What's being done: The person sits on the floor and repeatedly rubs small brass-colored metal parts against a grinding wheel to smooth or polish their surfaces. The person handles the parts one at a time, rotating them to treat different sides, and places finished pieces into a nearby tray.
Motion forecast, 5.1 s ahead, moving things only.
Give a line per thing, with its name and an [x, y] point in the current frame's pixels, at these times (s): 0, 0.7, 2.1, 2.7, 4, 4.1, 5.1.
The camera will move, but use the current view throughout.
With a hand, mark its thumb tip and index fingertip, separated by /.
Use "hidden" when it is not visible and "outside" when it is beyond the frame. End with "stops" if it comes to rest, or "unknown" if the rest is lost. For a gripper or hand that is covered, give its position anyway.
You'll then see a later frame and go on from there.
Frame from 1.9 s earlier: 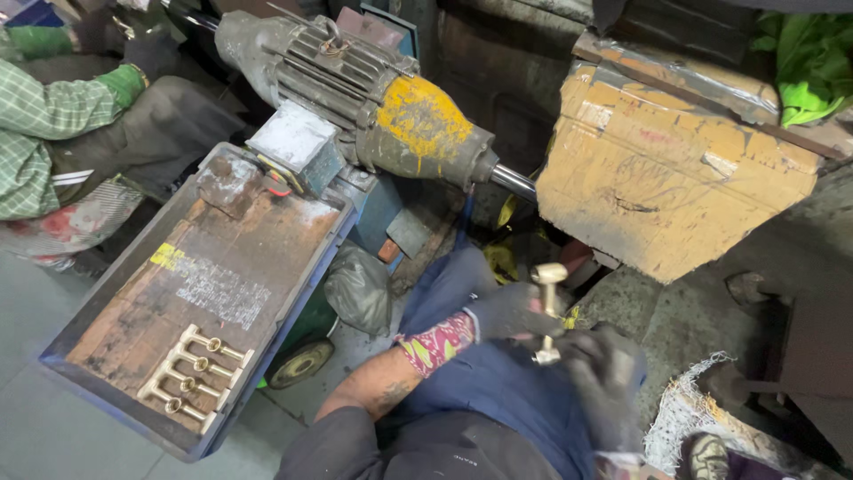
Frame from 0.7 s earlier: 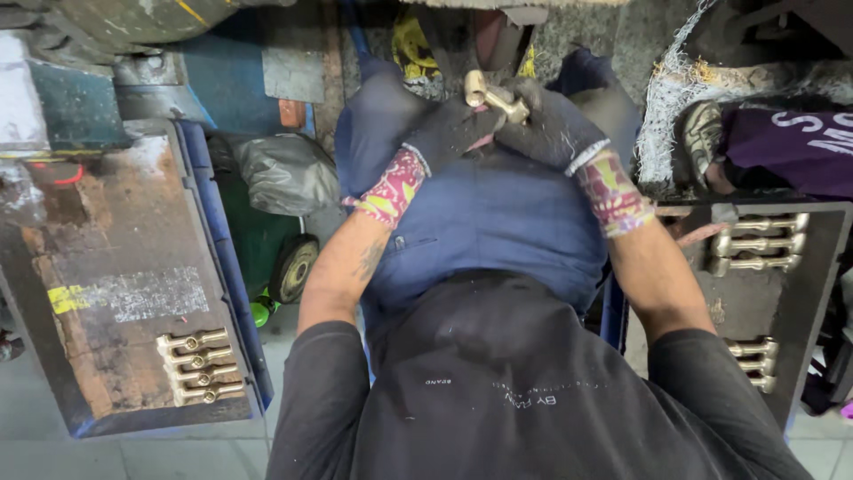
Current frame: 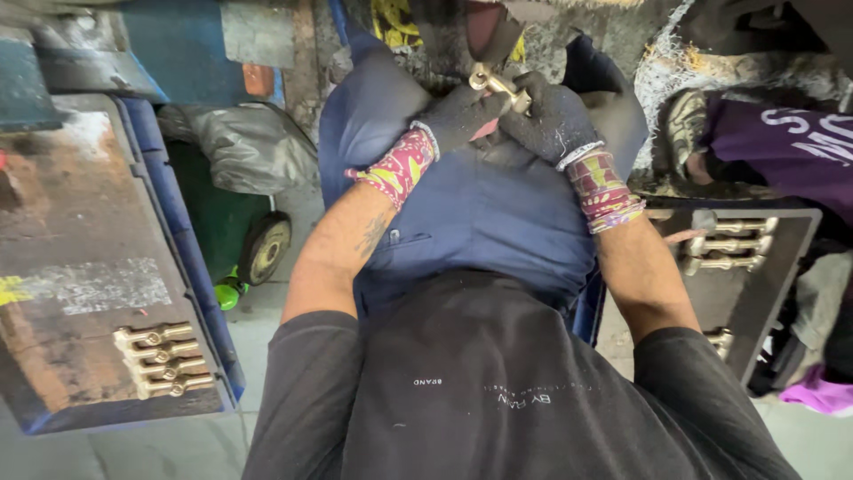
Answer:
brass pipe fitting: [500, 87] [492, 88] [494, 90] [554, 199] [517, 92] [513, 92] [492, 124]
left hand: [506, 106]/[495, 119] [499, 107]/[495, 115] [499, 103]/[502, 108] [543, 219]/[535, 154] [499, 83]/[491, 95] [498, 94]/[511, 87] [511, 115]/[496, 106]
right hand: [504, 116]/[520, 83] [498, 115]/[510, 90] [497, 112]/[510, 89] [533, 216]/[567, 152] [531, 119]/[542, 83] [522, 124]/[533, 85] [481, 134]/[488, 116]

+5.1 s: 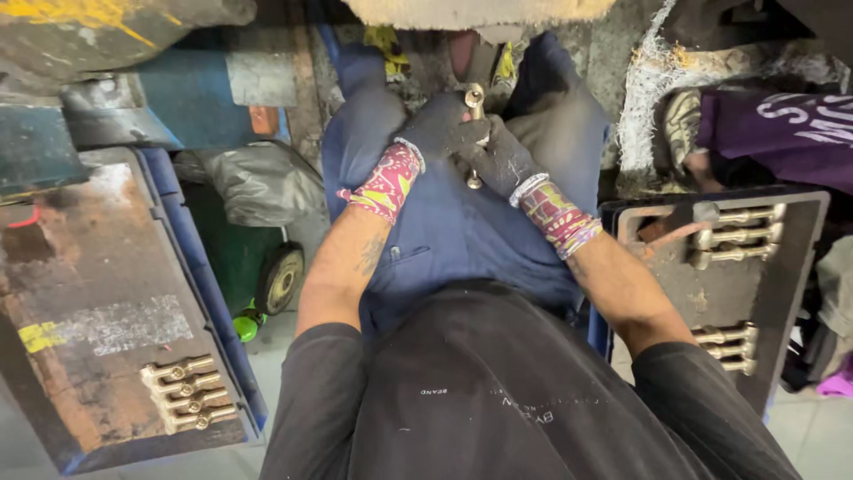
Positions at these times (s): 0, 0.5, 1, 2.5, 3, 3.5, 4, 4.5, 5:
brass pipe fitting: [475, 135] [473, 138] [480, 149] [451, 123] [439, 122] [453, 123] [443, 126] [490, 216] [475, 156]
left hand: [490, 124]/[477, 116] [489, 133]/[471, 124] [493, 160]/[485, 112] [433, 141]/[437, 119] [421, 143]/[423, 129] [436, 150]/[441, 120] [427, 152]/[429, 130] [438, 224]/[440, 198] [446, 174]/[441, 154]
right hand: [465, 145]/[471, 127] [465, 153]/[469, 133] [475, 157]/[488, 121] [440, 141]/[449, 126] [423, 144]/[428, 133] [434, 140]/[438, 121] [429, 148]/[437, 140] [487, 216]/[514, 170] [463, 172]/[509, 130]

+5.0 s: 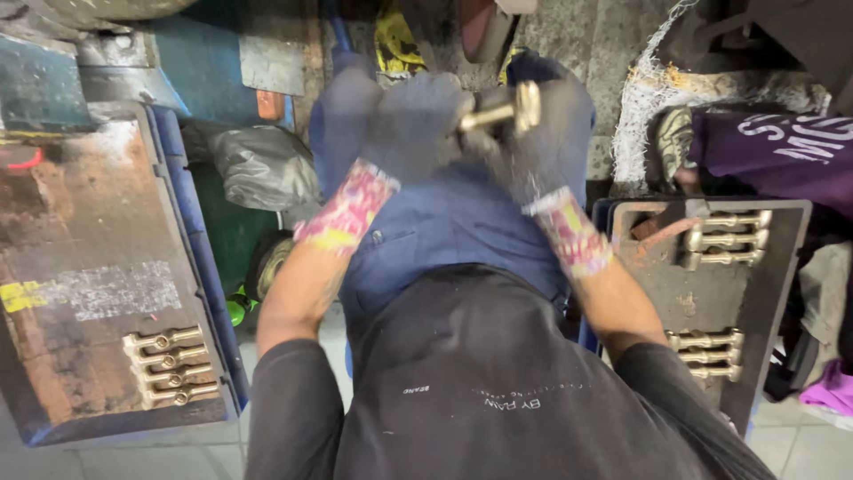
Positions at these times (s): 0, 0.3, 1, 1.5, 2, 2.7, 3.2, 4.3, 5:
brass pipe fitting: [488, 116] [470, 92] [534, 129] [511, 137] [475, 97] [502, 114] [469, 96] [488, 103] [527, 195]
left hand: [458, 134]/[456, 112] [455, 124]/[446, 98] [491, 176]/[484, 127] [479, 162]/[477, 126] [482, 110]/[478, 125] [504, 132]/[501, 129] [474, 107]/[479, 105] [495, 112]/[496, 121] [503, 199]/[521, 185]
right hand: [475, 131]/[522, 90] [459, 111]/[462, 102] [512, 137]/[493, 135] [489, 181]/[505, 136] [475, 127]/[496, 107] [498, 135]/[517, 119] [472, 123]/[491, 109] [490, 133]/[506, 118] [520, 208]/[551, 166]

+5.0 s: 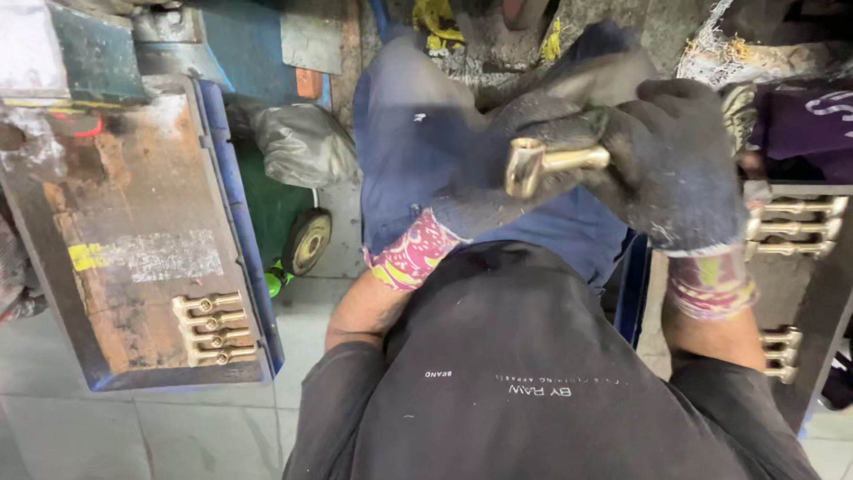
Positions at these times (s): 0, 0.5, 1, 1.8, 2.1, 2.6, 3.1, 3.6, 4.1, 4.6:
brass pipe fitting: [573, 160] [586, 203] [518, 103] [509, 107] [524, 118] [524, 89] [500, 87] [512, 87] [501, 84] [504, 92]
left hand: [547, 163]/[566, 152] [542, 143]/[598, 149] [532, 94]/[510, 95] [520, 96]/[502, 91] [520, 124]/[501, 97] [514, 89]/[508, 80] [499, 83]/[486, 96] [504, 90]/[488, 77] [492, 84]/[480, 88] [494, 83]/[484, 82]
right hand: [564, 172]/[600, 128] [569, 202]/[583, 139] [506, 113]/[497, 105] [495, 116]/[489, 119] [510, 134]/[516, 97] [504, 110]/[514, 86] [484, 108]/[482, 102] [490, 106]/[490, 101] [479, 102]/[478, 97] [481, 110]/[489, 104]

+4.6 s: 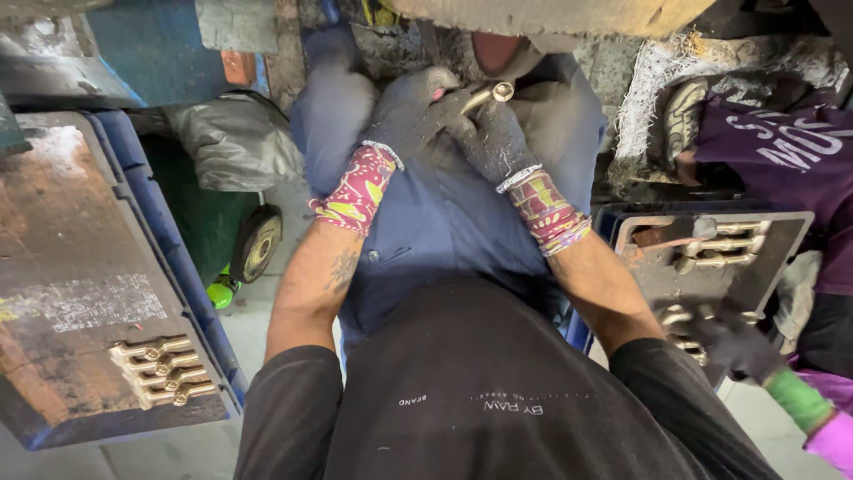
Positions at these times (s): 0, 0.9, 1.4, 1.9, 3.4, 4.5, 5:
brass pipe fitting: [475, 101] [526, 253] [550, 244] [507, 93] [541, 288] [783, 305] [720, 297]
left hand: [464, 97]/[451, 90] [502, 289]/[491, 262] [515, 239]/[505, 195] [481, 89]/[467, 84] [502, 213]/[497, 171] [596, 265]/[614, 229] [568, 255]/[582, 223]
right hand: [449, 119]/[457, 111] [567, 180]/[520, 161] [516, 212]/[532, 170] [468, 109]/[473, 97] [528, 198]/[523, 182] [685, 266]/[703, 242] [707, 285]/[705, 303]

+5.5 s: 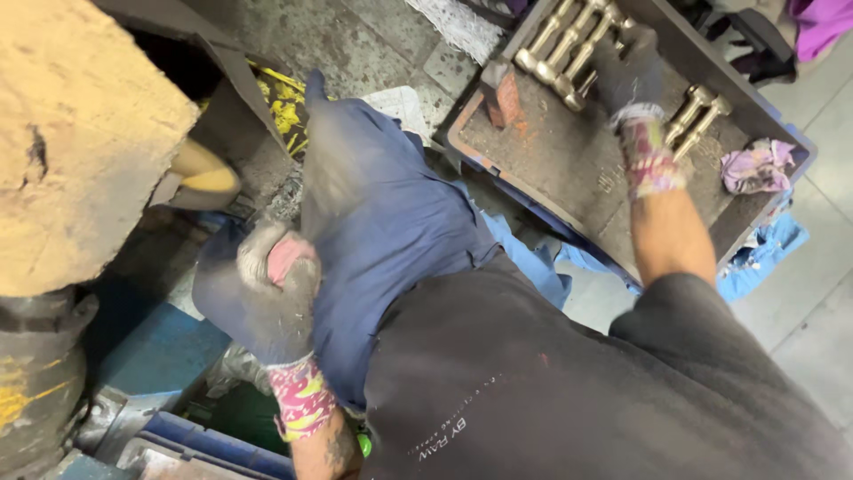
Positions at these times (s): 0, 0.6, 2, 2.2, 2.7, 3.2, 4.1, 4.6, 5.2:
brass pipe fitting: [596, 71] [579, 41] stops
brass pipe fitting: outside outside outside outside [175, 285] [181, 221] [201, 191] [217, 198] [192, 203]
reddish bar-shaped tool with gray end: [503, 96] [503, 96] [503, 96] [503, 96] [503, 96] [503, 96] [305, 123] [201, 193] [379, 15]
left hand: [303, 254]/[276, 230] [268, 234]/[288, 225] outside outside [103, 410]/[77, 365] [228, 203]/[201, 190] [247, 205]/[242, 206] [253, 208]/[247, 193] [220, 205]/[179, 193]
right hand: [600, 38]/[623, 38] [185, 385]/[76, 339] [171, 381]/[156, 404] [175, 386]/[129, 395] [207, 317]/[182, 283] [353, 127]/[340, 44] [294, 122]/[293, 102] [195, 208]/[189, 164] outside

